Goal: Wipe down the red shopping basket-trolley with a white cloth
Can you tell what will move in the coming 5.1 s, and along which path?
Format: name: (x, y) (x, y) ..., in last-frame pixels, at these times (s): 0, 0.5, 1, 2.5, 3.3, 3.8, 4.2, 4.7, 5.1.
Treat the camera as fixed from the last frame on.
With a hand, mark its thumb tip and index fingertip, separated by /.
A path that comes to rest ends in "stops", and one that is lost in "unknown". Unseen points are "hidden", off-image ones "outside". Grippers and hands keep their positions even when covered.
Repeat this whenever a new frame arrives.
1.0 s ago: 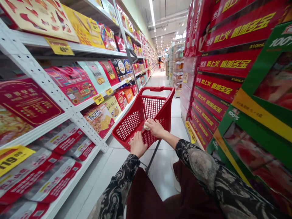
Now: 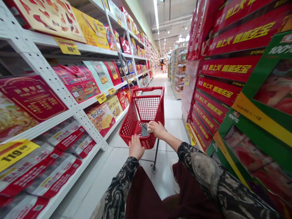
red shopping basket-trolley: (144, 117) (142, 117) (141, 118) (139, 118) (136, 121) (137, 120) (136, 121) (138, 121) (143, 124)
white cloth: (150, 129) (150, 133) (153, 131) (134, 143) (146, 139) (149, 135) (146, 136) (147, 134) (158, 133)
left hand: (142, 146)/(139, 135) (142, 148)/(138, 134) (139, 148)/(138, 135) (135, 157)/(132, 143) (141, 154)/(138, 140) (145, 153)/(144, 139) (138, 150)/(136, 136) (140, 150)/(137, 137) (137, 152)/(132, 141)
right hand: (152, 130)/(147, 129) (152, 135)/(148, 134) (155, 132)/(152, 132) (138, 149)/(133, 145) (150, 144)/(145, 140) (153, 141)/(148, 136) (151, 140)/(146, 135) (149, 134)/(147, 133) (160, 134)/(158, 134)

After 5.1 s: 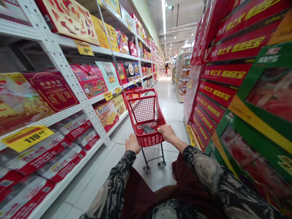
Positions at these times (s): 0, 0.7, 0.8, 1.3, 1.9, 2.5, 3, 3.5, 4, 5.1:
red shopping basket-trolley: (146, 120) (148, 121) (148, 122) (148, 121) (149, 122) (148, 123) (152, 124) (154, 123) (152, 123) (157, 124)
white cloth: (160, 130) (163, 130) (162, 130) (161, 131) (153, 130) (160, 130) (160, 135) (161, 135) (157, 135) (160, 142)
left hand: (139, 145)/(136, 134) (148, 146)/(144, 134) (148, 146)/(144, 134) (147, 146)/(145, 135) (144, 148)/(145, 135) (146, 148)/(143, 136) (146, 150)/(143, 135) (147, 150)/(147, 138) (150, 151)/(147, 138) (160, 144)/(159, 136)
right hand: (161, 130)/(159, 130) (166, 131)/(163, 131) (163, 131)/(160, 131) (162, 132)/(159, 130) (158, 133)/(153, 129) (164, 133)/(162, 131) (164, 137)/(160, 133) (164, 139)/(159, 135) (161, 139)/(156, 133) (166, 146)/(162, 135)

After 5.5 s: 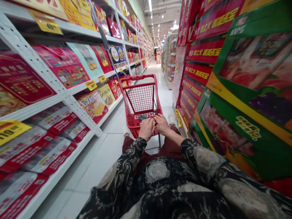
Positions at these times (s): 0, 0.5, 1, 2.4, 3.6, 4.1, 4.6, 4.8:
red shopping basket-trolley: (143, 108) (138, 108) (136, 110) (136, 110) (133, 108) (129, 111) stops
white cloth: (153, 122) (154, 122) (151, 123) (137, 125) (151, 121) (143, 119) (137, 115) (139, 115)
left hand: (154, 126)/(153, 120) (154, 125)/(153, 119) (150, 126)/(149, 121) (136, 130)/(137, 124) (151, 123)/(152, 120) (141, 122)/(144, 117) (137, 118)/(139, 114) (137, 118)/(139, 114)
right hand: (157, 124)/(152, 118) (159, 124)/(153, 115) (157, 125)/(151, 116) (153, 125)/(148, 118) (155, 123)/(151, 117) (156, 122)/(152, 118) (152, 122)/(152, 122) (150, 123)/(149, 117)

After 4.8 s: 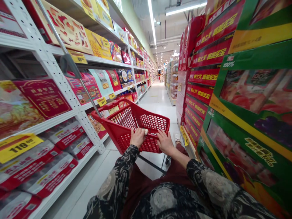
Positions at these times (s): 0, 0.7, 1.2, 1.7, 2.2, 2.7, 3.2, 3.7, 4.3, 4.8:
white cloth: (146, 131) (146, 131) (146, 130) (120, 123) (132, 126) (143, 128) (153, 129) (146, 131) (152, 131) (158, 130)
left hand: (144, 134)/(146, 130) (145, 134)/(147, 129) (145, 133)/(147, 128) (120, 127)/(122, 122) (131, 129)/(133, 125) (142, 131)/(144, 127) (151, 133)/(152, 126) (139, 136)/(141, 127) (137, 137)/(139, 126) (133, 136)/(135, 126)
right hand: (157, 140)/(155, 134) (161, 142)/(156, 133) (164, 139)/(162, 128) (162, 139)/(159, 128) (162, 139)/(159, 129) (162, 141)/(159, 130) (159, 138)/(155, 126) (149, 132)/(147, 128) unknown

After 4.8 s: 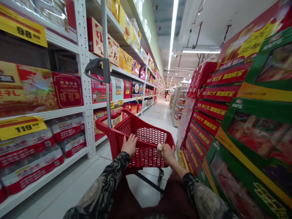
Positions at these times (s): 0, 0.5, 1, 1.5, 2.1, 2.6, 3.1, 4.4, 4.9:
red shopping basket-trolley: (138, 140) (136, 140) (139, 141) (141, 142) (143, 142) (145, 144) (146, 146) (135, 147) (135, 147)
white cloth: (160, 148) (148, 147) (163, 149) (159, 147) (145, 145) (150, 146) (137, 142) (109, 104) (107, 109)
left hand: (134, 147)/(139, 137) (134, 149)/(137, 138) (138, 150)/(140, 138) (130, 144)/(133, 134) (128, 143)/(131, 133) (128, 142)/(130, 132) (116, 136)/(114, 126) (107, 141)/(105, 130) (110, 142)/(108, 133)
right hand: (164, 150)/(161, 144) (151, 148)/(150, 142) (165, 149)/(163, 144) (162, 148)/(160, 144) (148, 145)/(146, 141) (152, 145)/(151, 141) (139, 142)/(137, 136) (110, 104)/(105, 100) (109, 112)/(106, 107)

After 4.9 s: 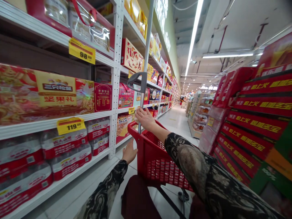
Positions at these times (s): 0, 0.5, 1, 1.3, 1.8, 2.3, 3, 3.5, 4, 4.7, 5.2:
red shopping basket-trolley: (162, 158) (163, 155) (168, 154) (172, 155) (170, 155) (170, 155) (167, 151) stops
white cloth: (136, 116) (136, 129) (140, 133) (143, 142) (144, 146) (147, 157) (159, 148) (171, 158) (178, 171) (200, 170) (188, 178)
left hand: (135, 149)/(133, 139) (136, 151)/(138, 140) (142, 152)/(143, 141) (144, 154)/(145, 142) (136, 159)/(135, 150) (137, 162)/(136, 152) (152, 168)/(154, 154) (164, 175)/(168, 162) (171, 177)/(175, 165) (186, 183)/(191, 172) (185, 181)/(187, 170)
right hand: (138, 119)/(135, 115) (137, 133)/(135, 130) (142, 139)/(139, 134) (145, 149)/(143, 145) (145, 150)/(142, 145) (149, 162)/(145, 156) (162, 155)/(157, 149) (173, 165)/(169, 157) (182, 177)/(176, 169) (203, 179)/(199, 168) (193, 184)/(187, 172)

